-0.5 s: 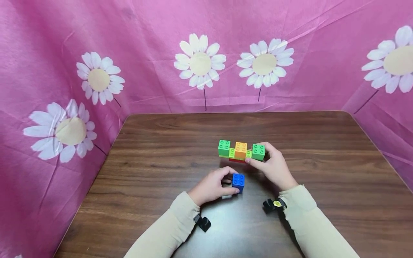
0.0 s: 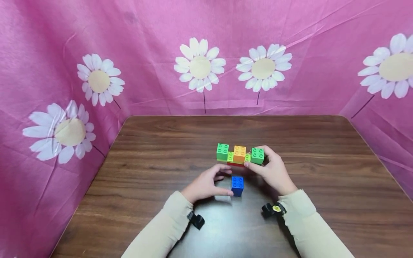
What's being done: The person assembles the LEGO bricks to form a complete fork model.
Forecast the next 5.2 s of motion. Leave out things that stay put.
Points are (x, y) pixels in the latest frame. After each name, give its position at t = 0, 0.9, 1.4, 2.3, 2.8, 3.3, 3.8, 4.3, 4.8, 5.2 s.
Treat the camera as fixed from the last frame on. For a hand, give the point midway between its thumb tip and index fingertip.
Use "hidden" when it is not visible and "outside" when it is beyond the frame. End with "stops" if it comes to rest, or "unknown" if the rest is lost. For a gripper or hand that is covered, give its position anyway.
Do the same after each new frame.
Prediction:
green, orange and red LEGO fork head: (239, 155) (239, 169) (240, 174) (239, 175) (239, 174) (238, 175) (239, 176) (237, 172) (234, 169) (233, 169)
left hand: (236, 181) (227, 173) (228, 178) (234, 181) (234, 180) (233, 181) (234, 182) (232, 178) (228, 172) (223, 166)
right hand: (253, 159) (251, 175) (252, 181) (251, 182) (251, 183) (250, 183) (250, 183) (247, 180) (245, 172) (253, 170)

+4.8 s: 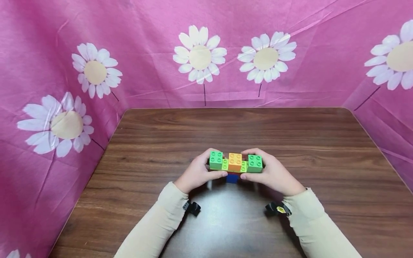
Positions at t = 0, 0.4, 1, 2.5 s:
blue LEGO brick stack: (232, 177) (232, 178) (232, 177) (235, 191)
left hand: (229, 166) (224, 160) stops
right hand: (246, 166) (254, 164) (260, 162) (257, 162)

